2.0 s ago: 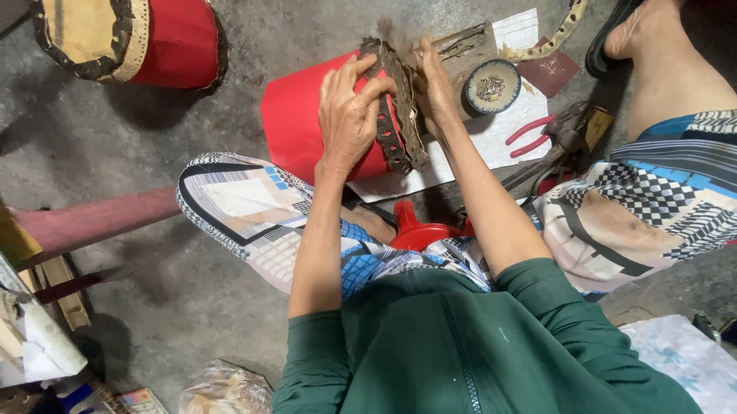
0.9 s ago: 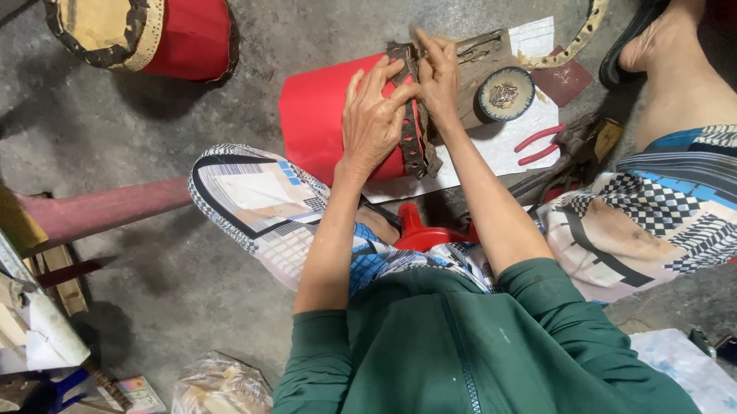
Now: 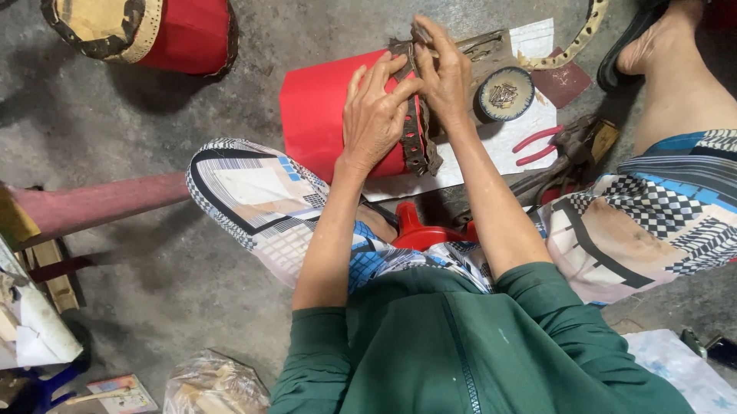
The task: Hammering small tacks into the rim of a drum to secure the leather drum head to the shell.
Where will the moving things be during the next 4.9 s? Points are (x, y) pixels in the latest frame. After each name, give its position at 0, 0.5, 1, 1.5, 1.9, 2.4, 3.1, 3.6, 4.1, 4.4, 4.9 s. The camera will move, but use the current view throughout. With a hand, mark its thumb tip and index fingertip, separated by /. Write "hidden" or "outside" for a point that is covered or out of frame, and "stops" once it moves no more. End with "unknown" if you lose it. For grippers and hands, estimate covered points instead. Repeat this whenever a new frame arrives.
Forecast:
right hand: (422, 43)/(420, 17) (429, 52)/(430, 32) (418, 56)/(421, 33) (421, 59)/(415, 38) (410, 43)/(416, 42) (432, 44)/(420, 48) (432, 48)/(421, 53) (433, 49)/(421, 49) (428, 46)/(419, 50) (430, 47)/(420, 48) (424, 53)/(414, 54)

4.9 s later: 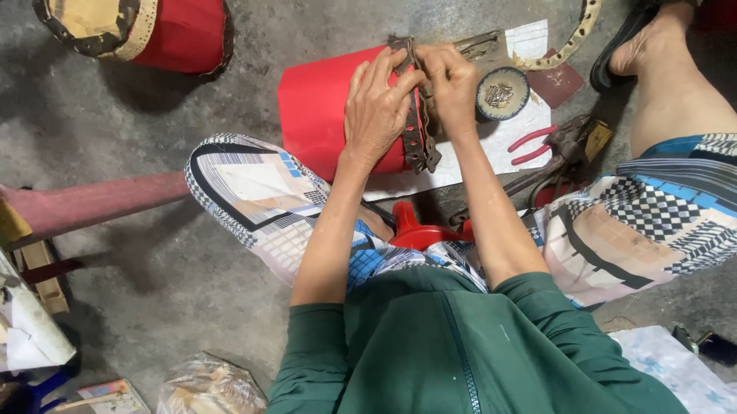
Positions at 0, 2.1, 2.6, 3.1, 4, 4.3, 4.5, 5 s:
left hand: (400, 92)/(417, 76) (401, 71)/(412, 37) (400, 72)/(412, 39) (402, 72)/(404, 23) (407, 86)/(397, 52) (408, 82)/(397, 51) (409, 83)/(394, 44) (410, 92)/(397, 50)
right hand: (423, 51)/(414, 53) (415, 57)/(416, 28) (433, 48)/(441, 15) (395, 99)/(410, 15) (389, 104)/(417, 18) (394, 107)/(421, 22) (394, 108)/(420, 23) (395, 87)/(422, 14)

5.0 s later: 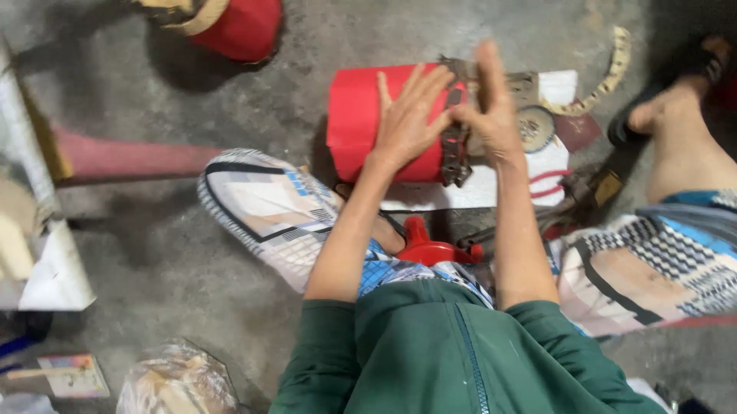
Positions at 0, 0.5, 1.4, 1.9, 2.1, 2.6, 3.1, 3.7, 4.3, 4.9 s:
red drum with dark leather rim: (398, 123) (406, 119) (409, 107) (409, 115) (412, 109) (403, 110) stops
roll of white tape: hidden outside outside (433, 82) (595, 85) (535, 110) (527, 103) (503, 96) (512, 91) (518, 83)
left hand: (458, 110)/(451, 72) (449, 104)/(452, 53) (477, 107)/(465, 59) (469, 97)/(470, 67) (468, 95)/(468, 69) (456, 96)/(454, 73) (458, 99)/(457, 69) (463, 97)/(459, 83) (453, 100)/(465, 87) (450, 86)/(453, 91)
right hand: (450, 103)/(484, 43) (212, 26)/outside outside unknown

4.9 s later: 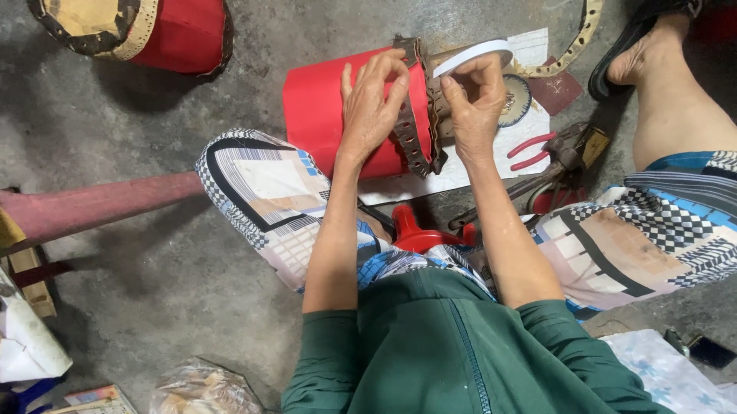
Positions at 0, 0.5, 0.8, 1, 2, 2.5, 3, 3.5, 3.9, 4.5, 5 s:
roll of white tape: (473, 67) (472, 67) (473, 64) (472, 59) (471, 74) (469, 75) (467, 75) (463, 79) (461, 75) (453, 69) (453, 69)
left hand: (402, 79)/(407, 82) (405, 67)/(418, 67) (396, 58)/(414, 55) (410, 49)/(411, 52) (395, 73)/(395, 85) (399, 72)/(396, 87) (394, 78)/(396, 82) (387, 101)/(408, 81) (378, 108)/(419, 77) (397, 112)/(418, 81) (389, 115)/(413, 84)
right hand: (443, 74)/(460, 74) (442, 76)/(456, 75) (443, 74)/(457, 73) (440, 72)/(453, 69) (448, 93)/(446, 94) (446, 93)/(444, 97) (446, 97)/(445, 98) (443, 98)/(442, 100) (443, 98)/(441, 99) (450, 100)/(445, 95) (523, 125)/(530, 116)

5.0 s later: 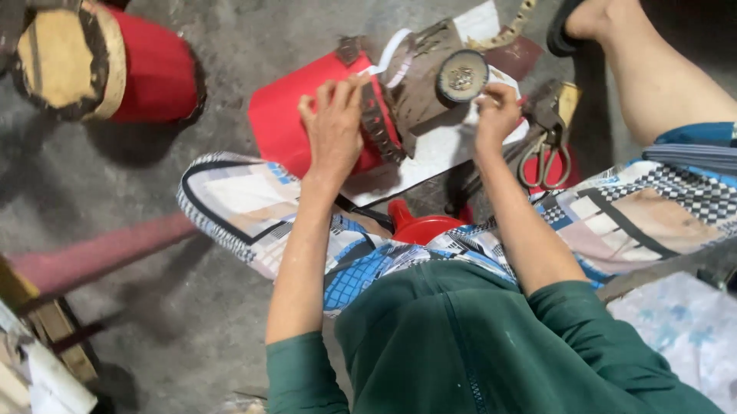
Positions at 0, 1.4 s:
right hand: (487, 96)/(490, 86) (487, 81)/(496, 76)

